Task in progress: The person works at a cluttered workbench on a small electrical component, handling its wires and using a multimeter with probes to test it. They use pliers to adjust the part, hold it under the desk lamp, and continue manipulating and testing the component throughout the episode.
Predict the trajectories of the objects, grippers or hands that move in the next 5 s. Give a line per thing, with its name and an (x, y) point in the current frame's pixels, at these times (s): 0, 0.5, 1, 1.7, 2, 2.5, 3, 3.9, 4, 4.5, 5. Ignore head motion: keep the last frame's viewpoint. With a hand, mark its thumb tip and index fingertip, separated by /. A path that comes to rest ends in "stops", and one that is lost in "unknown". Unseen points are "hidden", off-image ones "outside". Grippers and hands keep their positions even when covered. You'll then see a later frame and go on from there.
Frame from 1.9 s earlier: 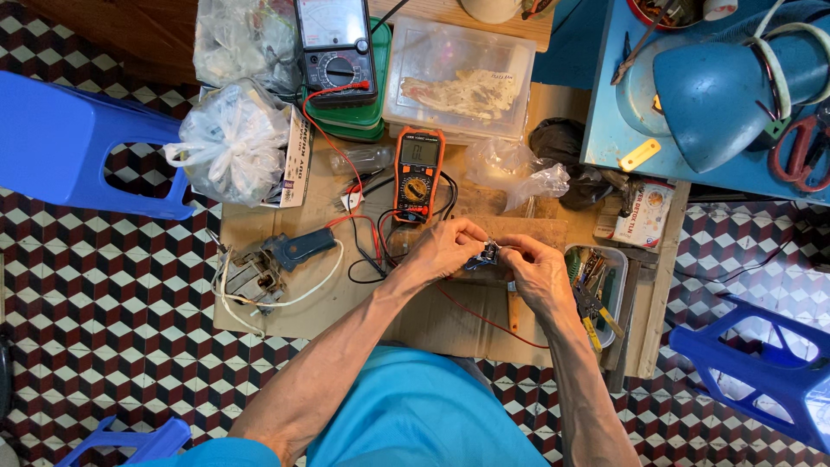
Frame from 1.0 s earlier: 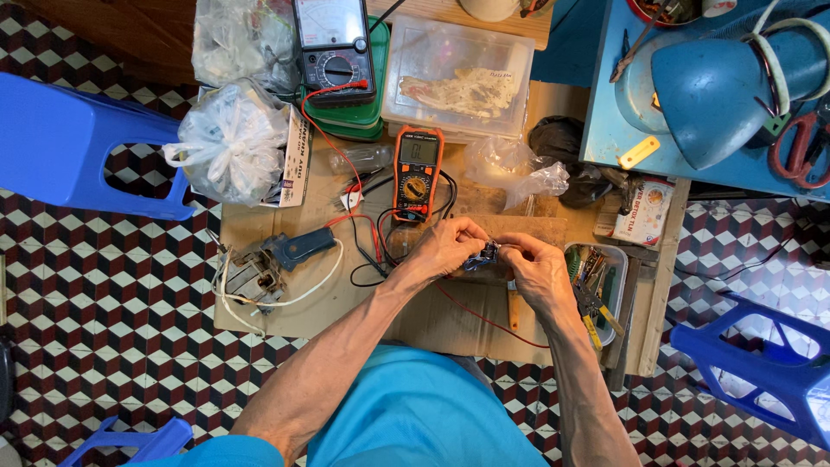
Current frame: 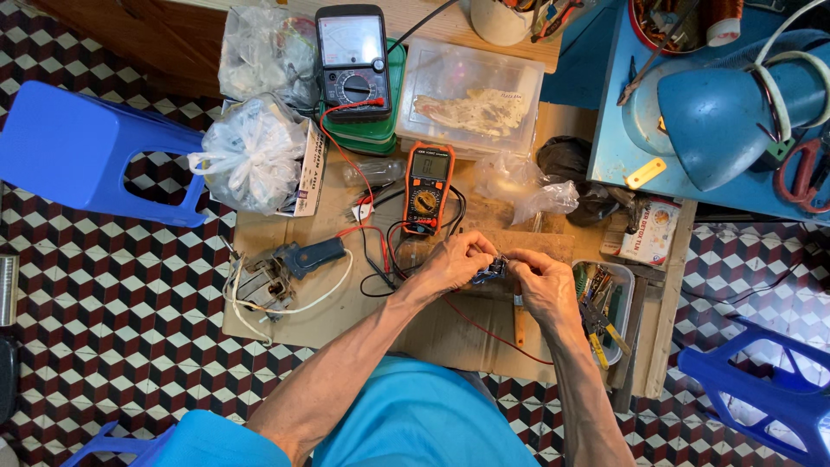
small transformer with blue wires: (494, 269) (495, 268) (497, 265) (498, 274) (502, 268) (554, 260) (569, 227) hidden hidden hidden hidden
red test lead wire: (495, 339) (496, 340) (490, 353) (466, 346) (481, 357) stops
black test lead wire: (367, 293) (368, 293) (370, 305) (342, 309) stops
left hand: (490, 260)/(489, 256) (490, 260)/(491, 257) (486, 251)/(490, 250) (460, 297)/(445, 257) (509, 279)/(496, 250) (558, 280)/(553, 245) (573, 249)/(563, 221) (571, 191)/(566, 191) (572, 191)/(567, 191) (572, 194)/(569, 192) (564, 194)/(561, 195)
right hand: (513, 264)/(506, 258) (513, 265)/(506, 257) (520, 266)/(514, 258) (500, 331)/(502, 317) (527, 326)/(529, 311) (568, 275)/(547, 253) (581, 240)/(573, 214) (596, 201)/(591, 188) stops

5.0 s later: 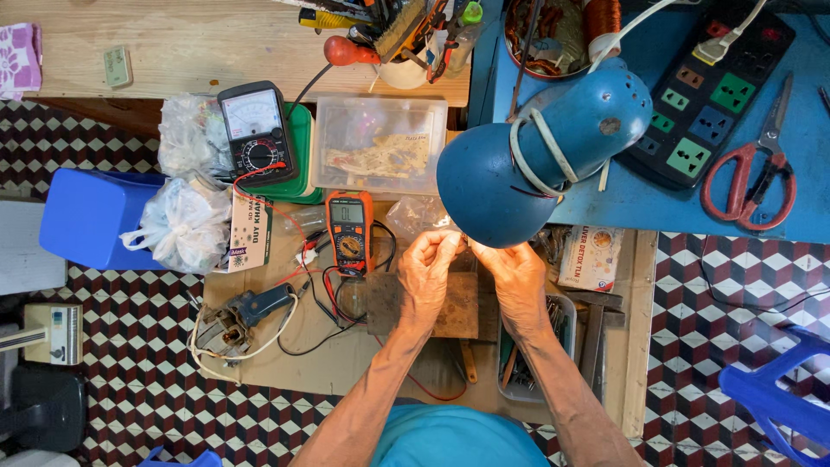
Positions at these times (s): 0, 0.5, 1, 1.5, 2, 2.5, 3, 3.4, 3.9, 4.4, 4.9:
small transformer with blue wires: hidden (471, 247) (471, 245) (467, 243) (466, 247) (465, 249) (463, 254) (445, 268) (425, 297) (434, 313) (432, 315)
left hand: (453, 239)/(458, 238) (455, 245)/(457, 242) (452, 245)/(456, 245) (447, 246)/(452, 245) (446, 252)/(451, 248) (445, 252)/(450, 249) (443, 256)/(447, 253) (430, 273)/(426, 262) (408, 298)/(413, 285) (417, 317)/(424, 299) (429, 333)/(426, 307)
right hand: (482, 245)/(480, 233) (488, 241)/(486, 236) (486, 241)/(480, 235) (483, 242)/(476, 231) (484, 247)/(475, 235) (483, 248)/(474, 240) (479, 255)/(471, 248) (453, 280)/(456, 262) (444, 302)/(445, 285) (445, 319)/(447, 303) (446, 325)/(446, 309)

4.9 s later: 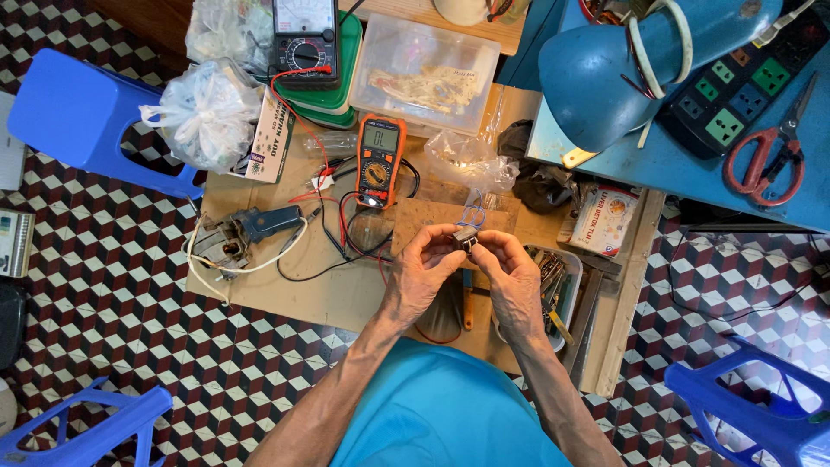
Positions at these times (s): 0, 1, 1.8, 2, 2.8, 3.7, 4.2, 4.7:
small transformer with blue wires: (466, 239) (463, 239) (464, 247) (458, 243) (450, 241) (465, 234) (414, 232) (431, 226)
knife with orange handle: (468, 291) (468, 291) (468, 291) (468, 291) (468, 291) (468, 291) (468, 284) (478, 323)
left hand: (460, 256)/(458, 233) (456, 256)/(449, 235) (459, 266)/(457, 238) (456, 261)/(453, 237) (456, 253)/(450, 226) (472, 251)/(454, 228) (396, 228)/(417, 233) (414, 217)/(434, 226)
right hand: (478, 249)/(477, 236) (466, 254)/(469, 230) (483, 239)/(462, 247) (484, 239)/(470, 238) (484, 240)/(464, 233) (484, 247)/(456, 237) (463, 297)/(473, 294) (473, 309)/(480, 294)

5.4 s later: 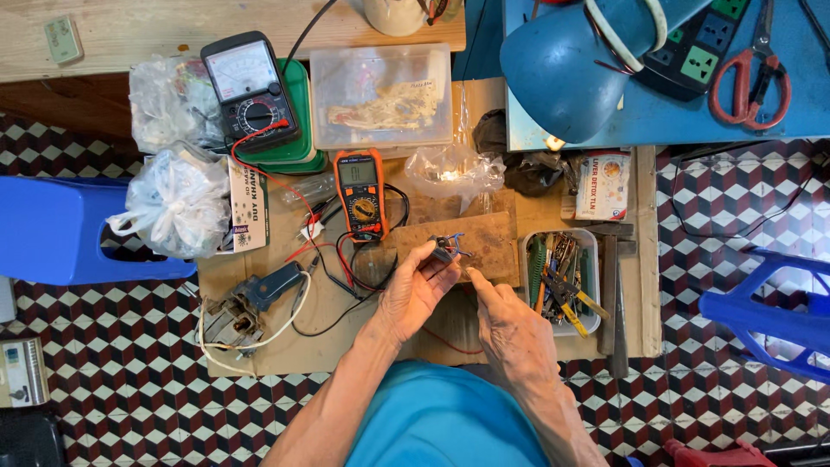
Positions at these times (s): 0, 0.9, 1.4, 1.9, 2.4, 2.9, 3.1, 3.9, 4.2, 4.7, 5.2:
knife with orange handle: (469, 269) (501, 317) (480, 313) (479, 340) (486, 341) (487, 314) (463, 279) stops
right hand: (483, 305)/(475, 272) (480, 314)/(475, 273) (472, 310)/(470, 283) (467, 313)/(465, 286) (475, 309)/(467, 284) (483, 304)/(482, 286) (475, 283)/(469, 257) (476, 282)/(466, 261) (477, 281)/(467, 262) (476, 281)/(465, 263) (465, 282)/(465, 258)

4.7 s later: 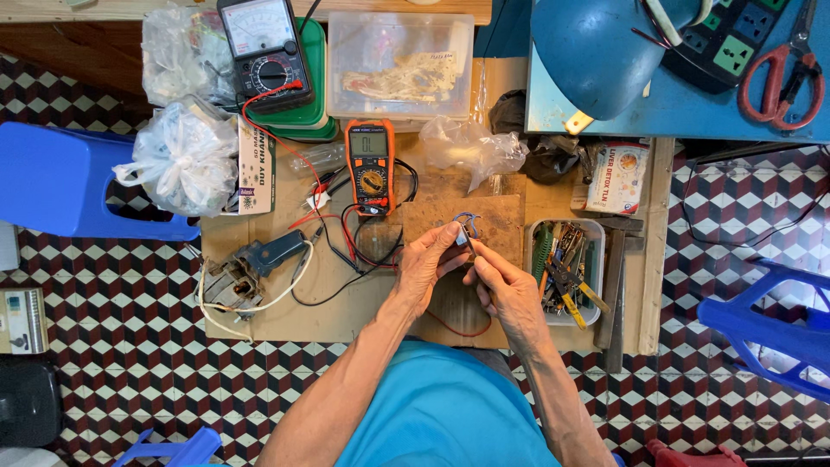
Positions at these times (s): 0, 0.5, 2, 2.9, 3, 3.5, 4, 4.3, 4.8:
left hand: (449, 229)/(461, 231) (447, 230)/(460, 227) (452, 252)/(445, 223) (452, 251)/(440, 228) (451, 252)/(440, 228) (447, 254)/(442, 227) (448, 247)/(444, 220) stops
right hand: (482, 263)/(471, 244) (470, 263)/(472, 239) (481, 279)/(475, 260) (471, 279)/(472, 261) (475, 280)/(476, 264) (467, 277)/(465, 253) (465, 269)/(460, 244) stops

